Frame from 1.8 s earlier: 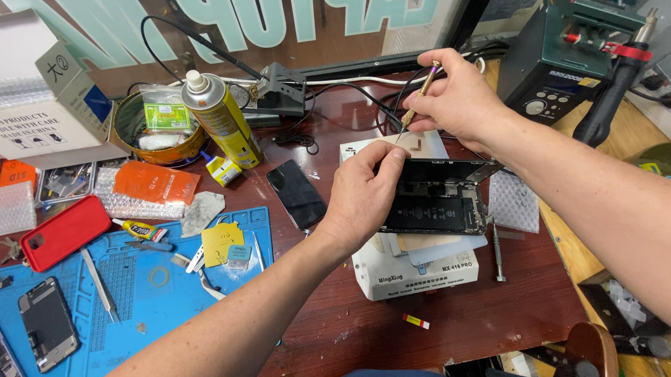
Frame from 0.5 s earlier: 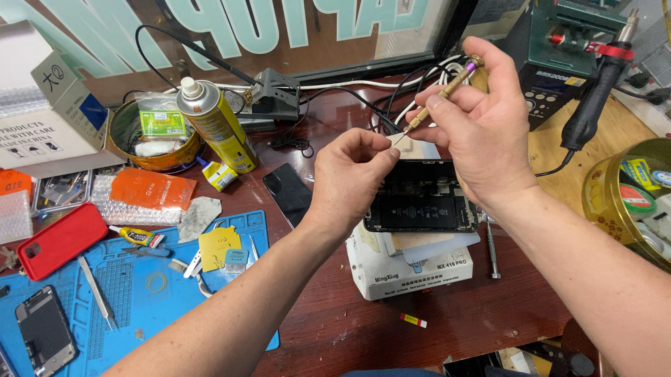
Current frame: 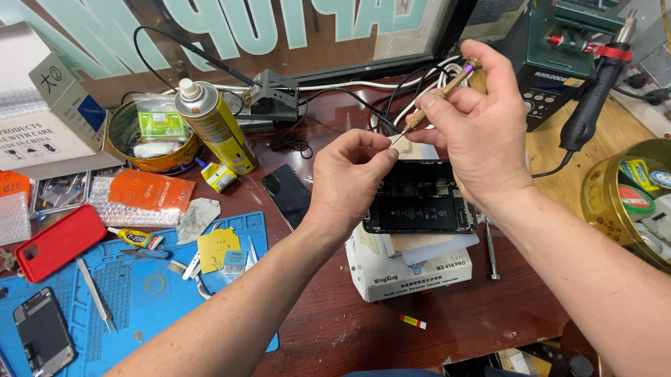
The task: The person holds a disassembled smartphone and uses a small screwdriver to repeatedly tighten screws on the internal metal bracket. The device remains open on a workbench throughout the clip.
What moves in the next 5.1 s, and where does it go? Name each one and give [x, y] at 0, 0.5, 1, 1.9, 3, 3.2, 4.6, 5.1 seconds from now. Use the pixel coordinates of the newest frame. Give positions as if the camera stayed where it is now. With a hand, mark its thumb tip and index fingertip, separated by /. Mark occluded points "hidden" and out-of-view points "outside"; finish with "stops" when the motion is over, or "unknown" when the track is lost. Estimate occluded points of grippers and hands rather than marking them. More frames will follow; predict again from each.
gold precision screwdriver with purple band: [440, 97] [437, 99] [436, 98] [436, 99] [471, 164] [456, 169] [426, 170] [424, 171]
left hand: [394, 151]/[390, 151] [393, 151]/[392, 155] [394, 149]/[391, 152] [395, 150]/[389, 152] [397, 182]/[393, 132] [402, 186]/[387, 126] [396, 190]/[385, 129] [394, 191]/[384, 129]
right hand: [429, 95]/[460, 44] [428, 96]/[458, 47] [425, 97]/[458, 44] [426, 98]/[457, 47] [460, 170]/[509, 116] [444, 176]/[479, 127] [421, 176]/[425, 142] [422, 175]/[422, 140]

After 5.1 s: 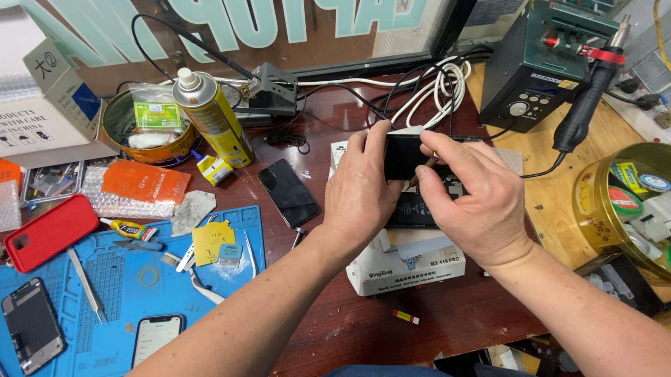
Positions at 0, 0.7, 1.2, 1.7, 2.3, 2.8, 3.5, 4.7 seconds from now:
gold precision screwdriver with purple band: [427, 165] [433, 169] [501, 121] [411, 96] [411, 94] [432, 95] stops
left hand: [394, 186]/[386, 124] [393, 188]/[385, 125] [409, 159]/[395, 133] [391, 151]/[392, 151] [392, 149]/[391, 149] [393, 138]/[386, 133] [393, 138]/[389, 142] [393, 140]/[390, 143]
right hand: [424, 170]/[426, 134] [434, 171]/[434, 140] [491, 121]/[530, 77] [404, 94]/[409, 61] [406, 86]/[417, 50] [430, 78]/[454, 47] stops

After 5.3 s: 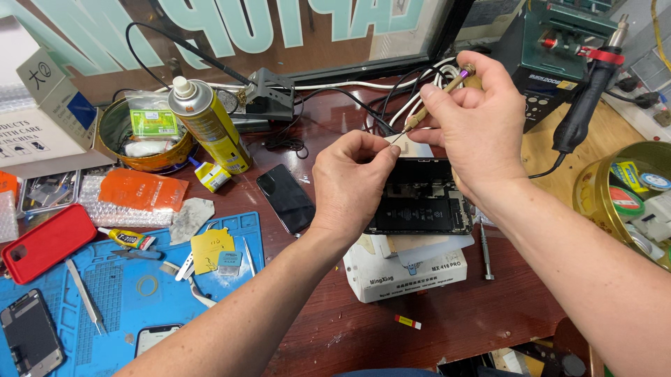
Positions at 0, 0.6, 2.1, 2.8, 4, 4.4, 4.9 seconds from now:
gold precision screwdriver with purple band: [431, 103] [431, 103] [464, 92] [457, 177] [450, 181] [438, 179] [440, 170]
left hand: [394, 147]/[389, 151] [393, 147]/[390, 152] [392, 142]/[390, 149] [400, 202]/[384, 132] stops
right hand: [429, 88]/[455, 54] [429, 88]/[453, 54] [462, 83]/[501, 32] [449, 179]/[470, 140] [444, 181]/[461, 144] [423, 187]/[443, 148] [434, 173]/[434, 142]

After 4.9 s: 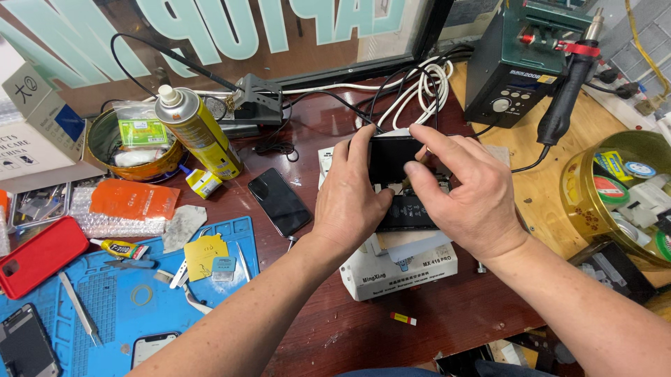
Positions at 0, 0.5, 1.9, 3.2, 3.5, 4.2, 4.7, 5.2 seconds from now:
gold precision screwdriver with purple band: [421, 159] [420, 169] [397, 104] [418, 99] [418, 99] [419, 98] [421, 97] [448, 148]
left hand: [387, 193]/[370, 124] [387, 193]/[369, 125] [377, 159]/[378, 162] [381, 142]/[375, 146] [380, 142]/[375, 149] [381, 142]/[376, 147] [381, 141]/[372, 142] [378, 136]/[382, 144]
right hand: [416, 163]/[414, 132] [418, 160]/[417, 136] [390, 100]/[396, 67] [425, 87]/[444, 48] [425, 89]/[444, 48] [426, 88]/[444, 49] [432, 84]/[451, 44] [447, 146]/[471, 101]

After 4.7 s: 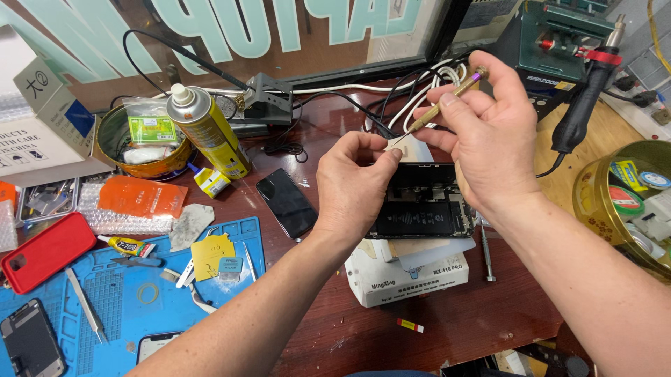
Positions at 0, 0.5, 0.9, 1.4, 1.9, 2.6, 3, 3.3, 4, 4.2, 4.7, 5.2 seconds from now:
gold precision screwdriver with purple band: [440, 106] [467, 160] [451, 170] [450, 170] [446, 171] [436, 172] [434, 171] [437, 172] [434, 171] [438, 169] [482, 68] [416, 103]
left hand: [397, 150]/[387, 150] [392, 144]/[396, 152] [383, 172]/[391, 156] [385, 168]/[391, 155] [385, 168]/[393, 155] [387, 168]/[393, 154] [385, 168]/[392, 154] [386, 167]/[392, 154] [386, 168]/[392, 154] [388, 159]/[391, 156] [387, 166]/[393, 176] [386, 169]/[389, 179]
right hand: [453, 93]/[474, 53] [465, 159]/[493, 113] [449, 171]/[468, 131] [447, 171]/[464, 133] [443, 172]/[461, 135] [432, 174]/[443, 134] [437, 164]/[444, 131] [439, 162]/[446, 131] [439, 161]/[445, 130] [441, 161]/[446, 130] [476, 70]/[508, 20] [408, 100]/[411, 60]

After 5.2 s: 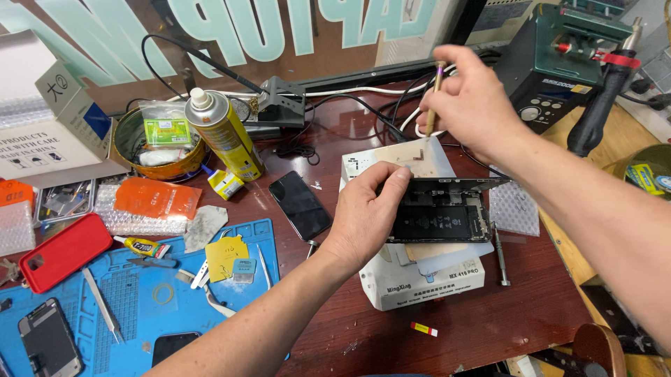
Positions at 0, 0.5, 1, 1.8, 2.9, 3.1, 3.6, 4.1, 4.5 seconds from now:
gold precision screwdriver with purple band: [433, 105] [411, 122] [428, 125] [413, 124] [420, 111] [447, 84] [432, 117] [448, 108] [447, 102]
left hand: [404, 171]/[406, 181] [403, 171]/[405, 178] [403, 171]/[405, 179] [403, 172]/[405, 180] [403, 169]/[405, 178] [402, 168]/[405, 179] [404, 167]/[408, 178] [404, 164]/[401, 164] [407, 157]/[401, 155]
right hand: [425, 102]/[428, 62] [396, 156]/[414, 148] [415, 162]/[423, 152] [399, 155]/[409, 151] [409, 127]/[417, 131] [436, 69]/[432, 83] [427, 103]/[425, 113] [450, 88]/[446, 93] [441, 85]/[477, 50]

